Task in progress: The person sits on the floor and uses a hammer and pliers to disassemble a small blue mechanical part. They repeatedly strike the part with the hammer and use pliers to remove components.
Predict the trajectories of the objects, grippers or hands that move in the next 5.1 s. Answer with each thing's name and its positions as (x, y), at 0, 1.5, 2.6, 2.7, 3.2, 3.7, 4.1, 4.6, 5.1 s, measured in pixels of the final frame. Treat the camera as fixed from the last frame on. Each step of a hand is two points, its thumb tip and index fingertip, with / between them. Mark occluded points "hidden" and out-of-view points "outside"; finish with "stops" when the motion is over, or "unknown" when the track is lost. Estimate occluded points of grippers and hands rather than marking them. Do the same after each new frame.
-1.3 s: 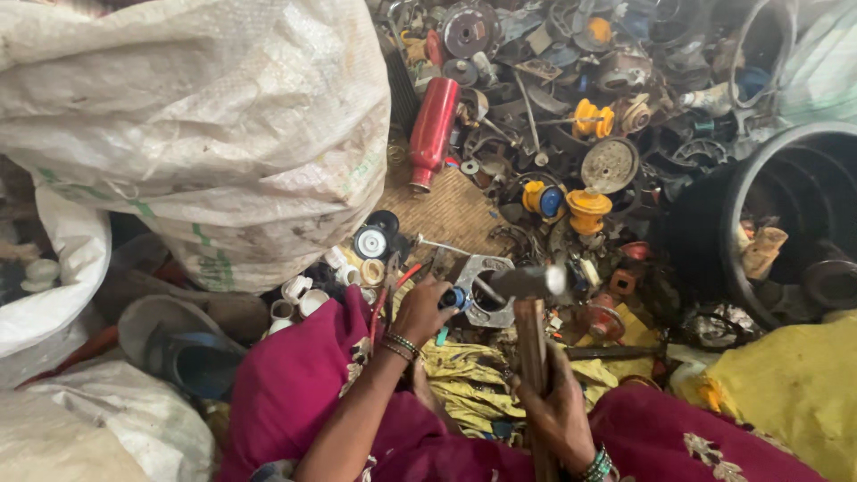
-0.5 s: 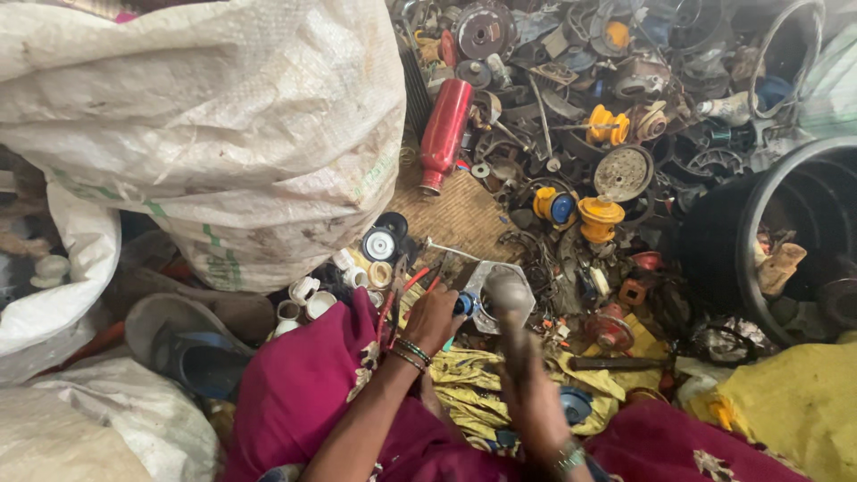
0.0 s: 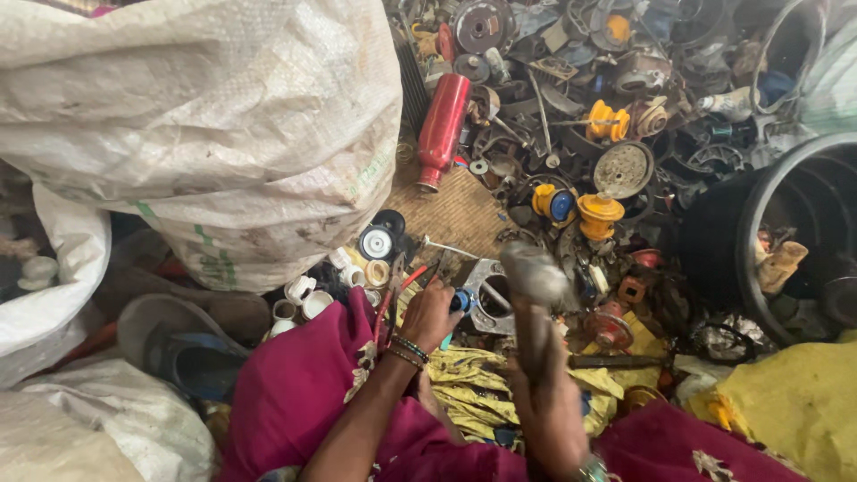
hammer with wooden handle: (533, 321) (527, 321) (507, 322) (545, 318) (507, 322) (532, 323) (560, 312) (542, 316) (529, 317)
right hand: (514, 370)/(552, 329) (516, 363)/(545, 326) (509, 350)/(528, 314) (536, 356)/(561, 326) (504, 359)/(526, 320) (544, 354)/(559, 327) (541, 370)/(576, 329) (531, 362)/(551, 327) (524, 355)/(546, 316)

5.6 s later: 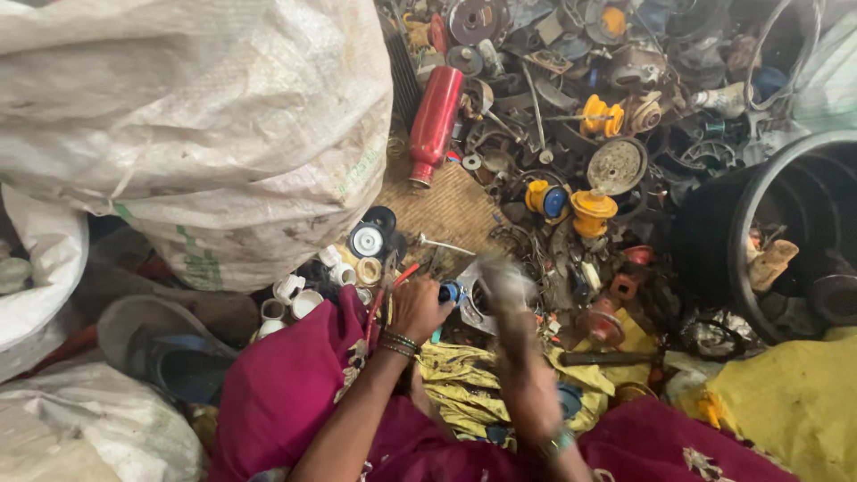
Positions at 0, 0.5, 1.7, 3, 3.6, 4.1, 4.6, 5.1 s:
hammer with wooden handle: (513, 324) (630, 302) (516, 372) (494, 381) stops
small blue mechanical part: (449, 292) (452, 291) (450, 283) (482, 329) (487, 321) (485, 307) (494, 317) (487, 309)
left hand: (452, 305)/(434, 297) (454, 305)/(435, 298) (456, 297)/(441, 286) (487, 347)/(480, 318) (494, 336)/(484, 305) (492, 325)/(485, 292) (506, 335)/(502, 299) (501, 324)/(494, 297)
right hand: (511, 352)/(528, 314) (571, 357)/(611, 327) (532, 364)/(512, 371) (509, 348)/(506, 327) (517, 339)/(513, 320) (526, 335)/(530, 317) (510, 335)/(503, 340) (507, 338)/(505, 326)

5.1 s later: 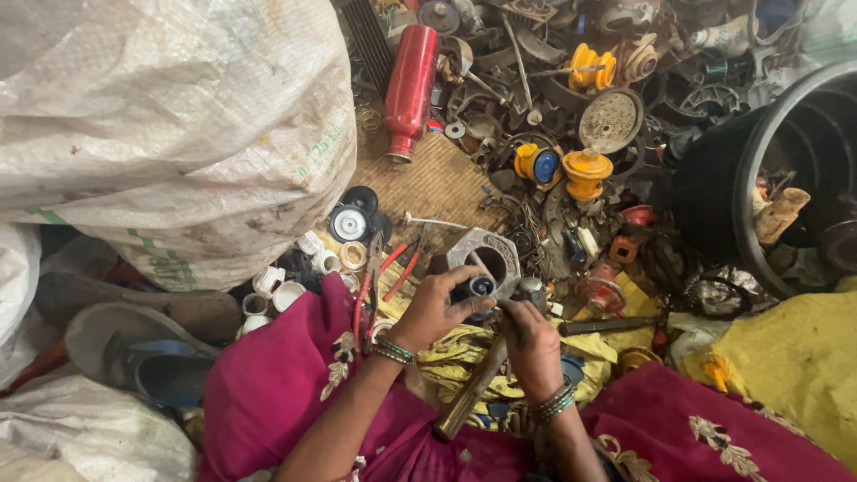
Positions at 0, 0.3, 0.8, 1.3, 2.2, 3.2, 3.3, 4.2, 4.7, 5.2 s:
small blue mechanical part: (477, 288) (482, 298) (478, 290) (474, 287) (432, 244) (436, 249) (439, 254) (345, 213) (355, 208) (361, 207)
large red-handled pliers: (367, 281) (367, 281) (367, 281) (367, 281) (367, 281) (367, 281) (367, 281) (367, 281) (380, 254) (503, 226)
left hand: (493, 303)/(484, 274) (495, 321)/(496, 280) (490, 310)/(489, 277) (486, 303)/(484, 273) (449, 236)/(448, 237) (425, 236)/(430, 222) (431, 242)/(435, 228) (332, 199)/(338, 195) (352, 198)/(352, 190) (359, 195)/(365, 192)
right hand: (501, 315)/(499, 303) (509, 311)/(490, 325) (501, 313)/(500, 317) (493, 319)/(494, 313) (511, 297)/(490, 291) (429, 381)/(417, 368) (485, 364)/(474, 354) (405, 314)/(405, 308) (369, 278)/(380, 282) (502, 253)/(497, 229)

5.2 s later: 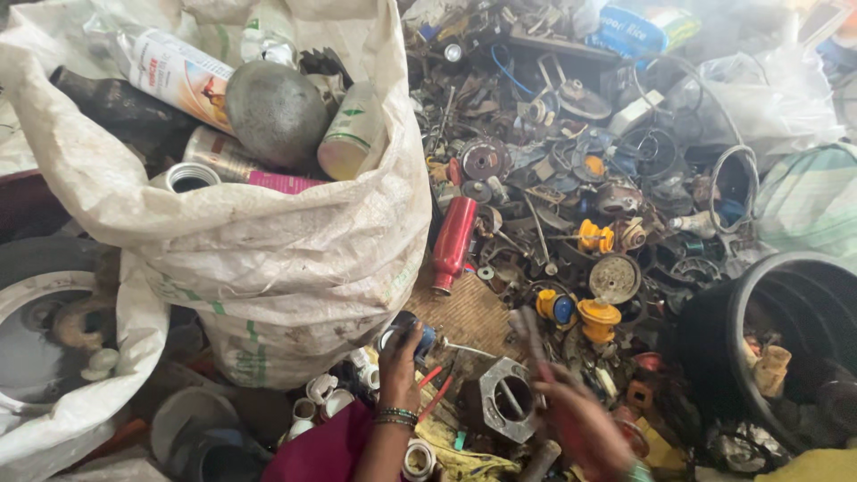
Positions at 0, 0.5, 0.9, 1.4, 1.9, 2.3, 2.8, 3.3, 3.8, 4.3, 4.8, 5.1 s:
small blue mechanical part: (418, 337) (484, 384) (495, 389) (504, 385) (511, 390) (520, 390) (514, 393) (541, 365) (556, 376) (523, 396) (535, 396) (537, 399)
large red-handled pliers: (541, 364) (563, 437) (537, 440) (542, 446) (539, 439) (539, 443) (525, 450) (567, 418) (576, 426) (565, 440) stops
left hand: (418, 327)/(421, 324) (480, 375)/(478, 369) (501, 388)/(494, 374) (512, 396)/(505, 371) (525, 408)/(518, 373) (532, 408)/(528, 374) (530, 403)/(520, 370) (545, 341)/(535, 358) (564, 382)/(553, 357) (515, 361)/(528, 387) (562, 431)/(512, 363) (554, 421)/(516, 361)
right hand: (540, 390)/(532, 368) (550, 428)/(540, 421) (541, 455)/(526, 445) (547, 464)/(535, 454) (537, 472)/(533, 448) outside/(533, 464) outside/(517, 459) (562, 461)/(564, 429) (566, 470)/(556, 432) (558, 470)/(572, 432) outside/(550, 448) outside/(551, 462)

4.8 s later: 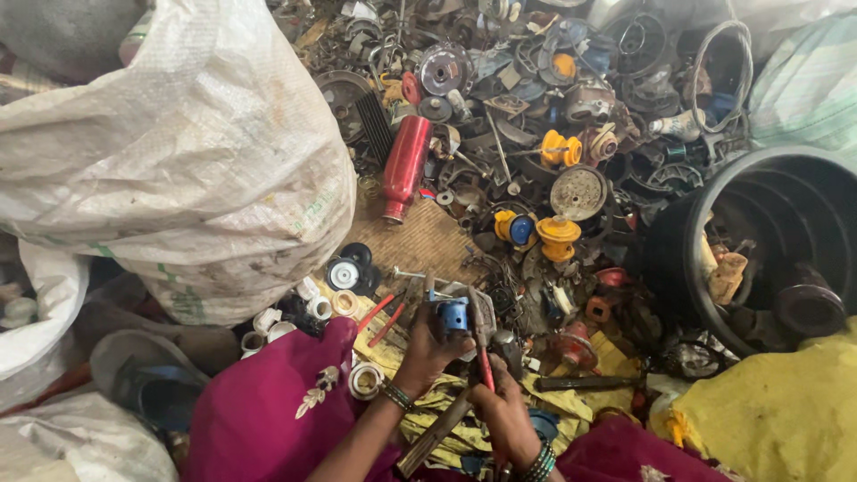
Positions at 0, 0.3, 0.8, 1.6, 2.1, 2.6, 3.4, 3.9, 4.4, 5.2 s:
small blue mechanical part: (453, 313) (452, 317) (442, 317) (457, 320) (442, 327) (453, 319) (444, 315) (446, 322) (454, 322) (454, 325)
left hand: (471, 345)/(436, 284) (466, 336)/(436, 281) (444, 286)/(441, 290) (451, 340)/(452, 298) (425, 300)/(445, 312) (462, 336)/(448, 286) (428, 309)/(426, 292) (423, 300)/(439, 297) (443, 312)/(449, 314) (469, 343)/(442, 287)
right hand: (475, 391)/(479, 360) (477, 394)/(481, 372) (468, 407)/(468, 385) (485, 399)/(490, 397) (473, 399)/(493, 363) (483, 392)/(486, 363) (474, 401)/(490, 369) (480, 396)/(492, 365) (480, 392)/(486, 359) (485, 392)/(485, 370)

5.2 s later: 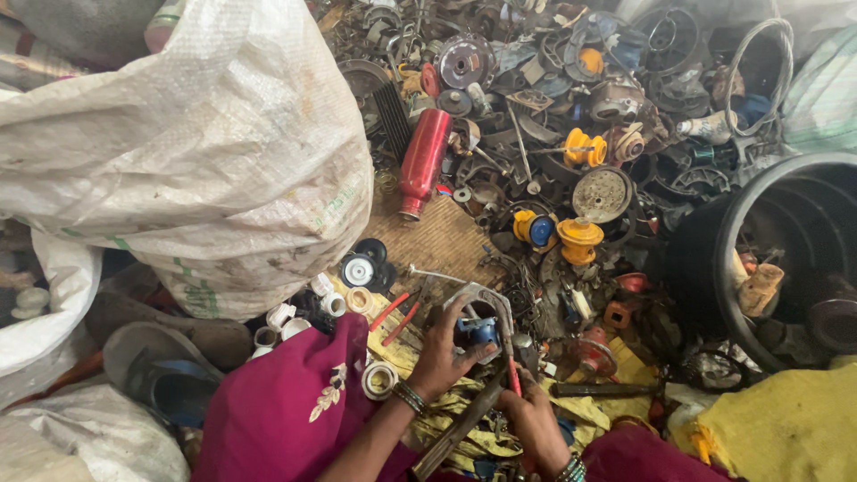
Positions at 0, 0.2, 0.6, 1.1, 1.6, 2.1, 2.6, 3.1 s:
small blue mechanical part: (478, 331) (476, 335) (455, 327) (473, 328) (461, 334) (435, 337) (435, 332) (446, 334)
large red-handled pliers: (510, 359) (507, 364) (490, 374) (509, 366) (494, 368) (484, 377) (497, 383) (480, 377)
left hand: (493, 349)/(466, 290) (487, 351)/(467, 299) (446, 304)/(446, 313) (484, 346)/(479, 302) (449, 314)/(456, 293) (432, 298)/(441, 306) (427, 298)/(432, 305) (440, 300)/(444, 302)
right hand: (504, 399)/(503, 375) (501, 403)/(503, 404) (488, 414)/(503, 384) (502, 402)/(501, 399) (489, 412)/(500, 379) (482, 415)/(497, 381) (490, 403)/(483, 404) (476, 399)/(477, 381)

